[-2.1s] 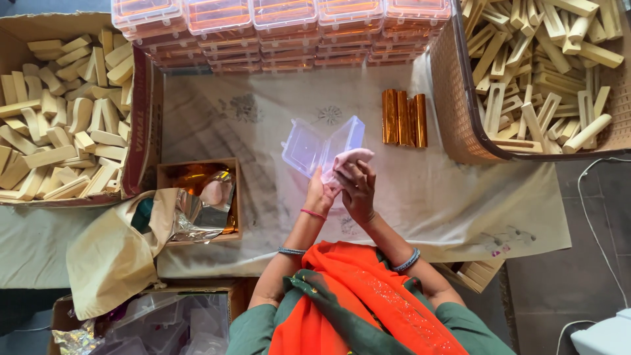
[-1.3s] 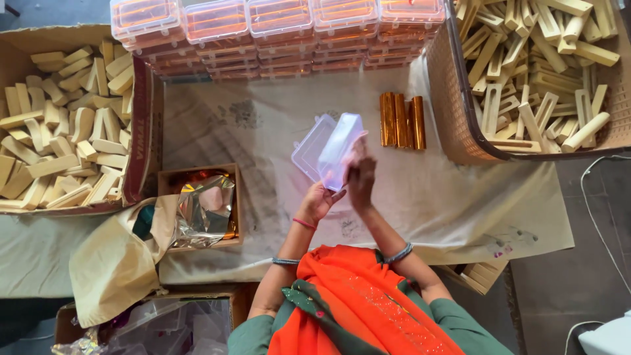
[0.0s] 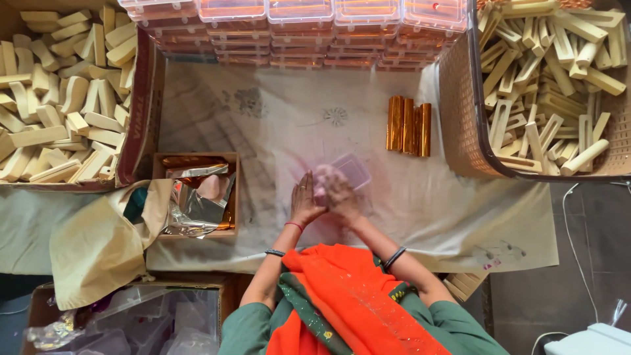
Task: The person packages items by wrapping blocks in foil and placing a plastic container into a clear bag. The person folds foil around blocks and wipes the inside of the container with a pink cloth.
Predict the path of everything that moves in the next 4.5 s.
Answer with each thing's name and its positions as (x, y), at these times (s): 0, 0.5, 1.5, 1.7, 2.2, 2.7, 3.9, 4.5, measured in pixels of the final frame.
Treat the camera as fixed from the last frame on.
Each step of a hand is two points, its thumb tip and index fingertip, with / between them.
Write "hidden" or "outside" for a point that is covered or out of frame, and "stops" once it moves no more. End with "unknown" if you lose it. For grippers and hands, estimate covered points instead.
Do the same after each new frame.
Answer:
clear plastic container: (342, 176) (335, 182) (340, 153) (336, 153) (340, 154) (340, 153) (337, 157) (345, 157)
pink cloth: (327, 181) (357, 171) (373, 152) (355, 150) (320, 146) (345, 167) (363, 154) (329, 160)
left hand: (330, 205)/(310, 172) (335, 209)/(310, 170) (327, 166)/(314, 136) (324, 169)/(309, 144) (318, 163)/(309, 144) (317, 165)/(311, 144) (322, 164)/(309, 147) (335, 166)/(326, 153)
right hand: (323, 193)/(322, 176) (353, 177)/(353, 161) (372, 157)/(373, 142) (352, 158)/(353, 144) (321, 155)/(316, 140) (345, 178)/(338, 166) (364, 155)/(366, 140) (337, 166)/(332, 154)

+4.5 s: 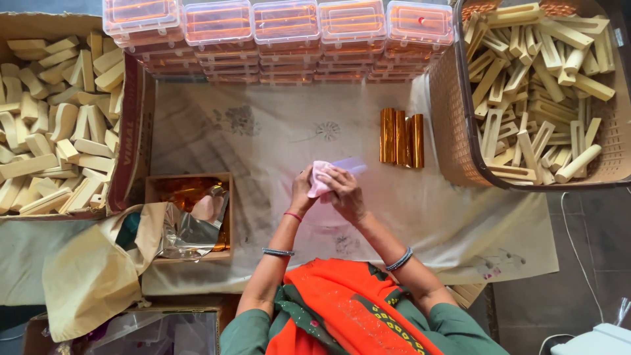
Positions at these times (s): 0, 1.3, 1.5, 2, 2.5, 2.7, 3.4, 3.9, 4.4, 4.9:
clear plastic container: (337, 173) (320, 170) (337, 163) (327, 157) (331, 161) (324, 163) (330, 160) (320, 156) (348, 172) (346, 176)
pink cloth: (321, 178) (359, 177) (362, 159) (339, 179) (370, 195) (379, 193) (338, 181) (339, 189) (324, 167) (320, 167)
left hand: (328, 182)/(318, 169) (297, 171)/(293, 166) (322, 175)/(317, 175) (313, 171)/(323, 170) (317, 166)/(314, 160) (323, 176)/(301, 152) (328, 188)/(321, 161) (285, 151)/(293, 150) (302, 163)/(319, 165) (305, 166)/(319, 173)
right hand: (330, 185)/(325, 173) (360, 173)/(357, 167) (361, 168)/(362, 155) (339, 195)/(339, 178) (376, 203)/(370, 193) (386, 199)/(381, 188) (345, 186)/(341, 171) (348, 192)/(340, 181) (322, 174)/(323, 164) (323, 175)/(317, 165)

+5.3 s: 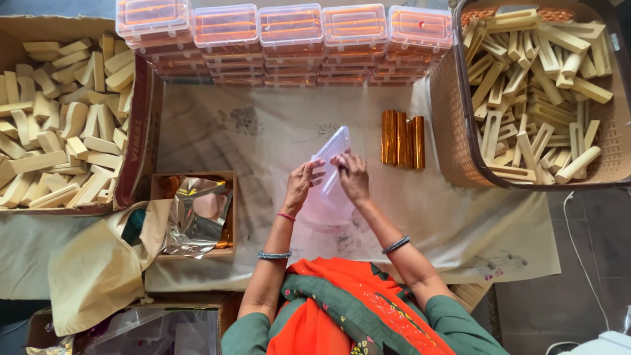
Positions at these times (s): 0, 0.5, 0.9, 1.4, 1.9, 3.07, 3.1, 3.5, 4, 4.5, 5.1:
clear plastic container: (333, 170) (338, 166) (333, 178) (323, 177) (328, 179) (342, 166) (343, 166) (349, 175) (329, 159) (328, 156) (332, 153)
pink cloth: (340, 161) (313, 171) (346, 166) (346, 185) (331, 186) (325, 186) (326, 186) (348, 190) (403, 199) (413, 196) (413, 196)
left hand: (310, 163)/(320, 160) (306, 162)/(319, 162) (310, 162)/(320, 160) (297, 152)/(284, 149) (320, 178)/(318, 176) (318, 165)/(320, 169) (317, 164)/(319, 169) (337, 166)/(331, 169) (305, 150)/(313, 158) (303, 157)/(296, 154) (316, 183)/(305, 164)
right hand: (339, 165)/(339, 155) (319, 178)/(316, 170) (348, 173)/(342, 162) (353, 189)/(347, 175) (336, 193)/(340, 175) (325, 191)/(321, 187) (324, 193)/(322, 192) (347, 197)/(342, 195) (399, 199)/(402, 185) (360, 178)/(358, 173) (387, 146)/(395, 143)

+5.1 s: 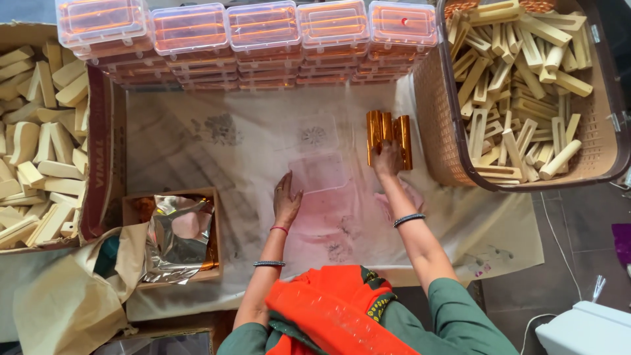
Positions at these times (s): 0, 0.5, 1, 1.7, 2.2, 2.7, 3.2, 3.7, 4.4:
orange foil-wrapped block: (375, 137) (376, 136) (372, 138) (323, 185) (317, 177) (312, 171) stops
right hand: (374, 147)/(381, 143) (369, 144)/(383, 140) (368, 147)/(378, 141) (330, 187)/(323, 179) (325, 182)/(320, 171) (330, 174)/(322, 163) (338, 172)/(335, 162) (322, 169)/(320, 161) (324, 173)/(319, 163)

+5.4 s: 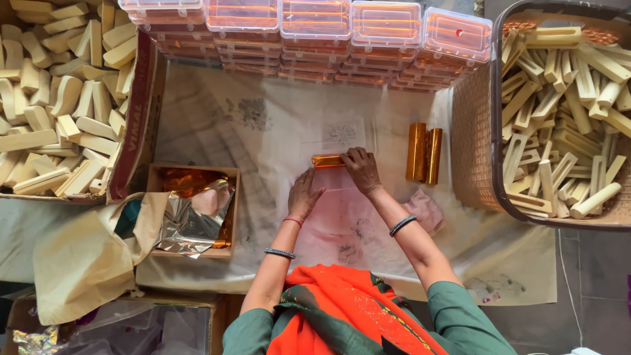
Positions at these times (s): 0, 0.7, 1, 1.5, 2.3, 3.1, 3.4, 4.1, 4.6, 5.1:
orange foil-wrapped block: (416, 152) (416, 152) (416, 152) (416, 152) (420, 149) (368, 186) (358, 192) (350, 193) (338, 184) (336, 174)
left hand: (326, 189)/(313, 164) (324, 186)/(313, 157) (323, 185)/(311, 158) (316, 171)/(316, 160) (315, 186)/(310, 175) (341, 172)/(365, 175) (333, 172)/(345, 174) (335, 173)/(354, 173) (338, 177)/(337, 174) (328, 176)/(327, 174)
right hand: (345, 162)/(343, 154) (361, 170)/(361, 156) (363, 168)/(363, 156) (362, 168)/(360, 156) (410, 157)/(423, 150) (373, 192)/(363, 180) (360, 200)/(354, 185) (351, 199)/(350, 182) (344, 198)/(348, 181) (347, 177)/(343, 169)

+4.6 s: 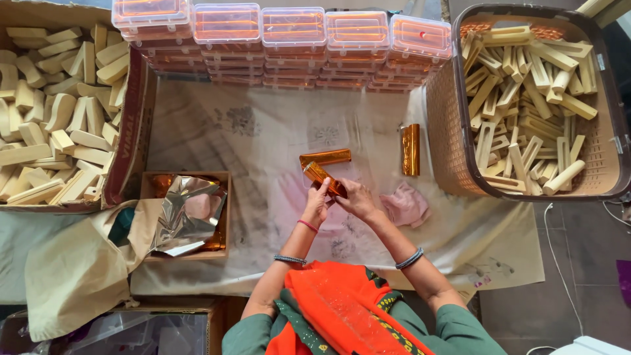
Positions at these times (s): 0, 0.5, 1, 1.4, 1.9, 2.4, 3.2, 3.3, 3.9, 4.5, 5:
orange foil-wrapped block: (326, 180) (326, 175) (326, 172) (326, 173) (330, 177) (330, 175) (333, 175) (332, 174) stops
left hand: (327, 178)/(327, 176) (319, 180)/(319, 178) (309, 191)/(300, 166) (307, 191)/(302, 165) (311, 192)/(309, 172) (312, 185)/(309, 173) (310, 181)/(308, 175) (312, 181)/(308, 174) (308, 178)/(306, 175) (312, 175)/(312, 172) (309, 186)/(304, 176)
right hand: (334, 195)/(337, 179) (337, 177)/(332, 170) (337, 175)/(330, 169) (339, 175)/(332, 169) (340, 178)/(336, 174) (340, 178)/(333, 169) (355, 180)/(356, 169) (355, 179)/(356, 169) (356, 179)/(355, 169) (356, 175)/(356, 167) (414, 159)/(420, 156)

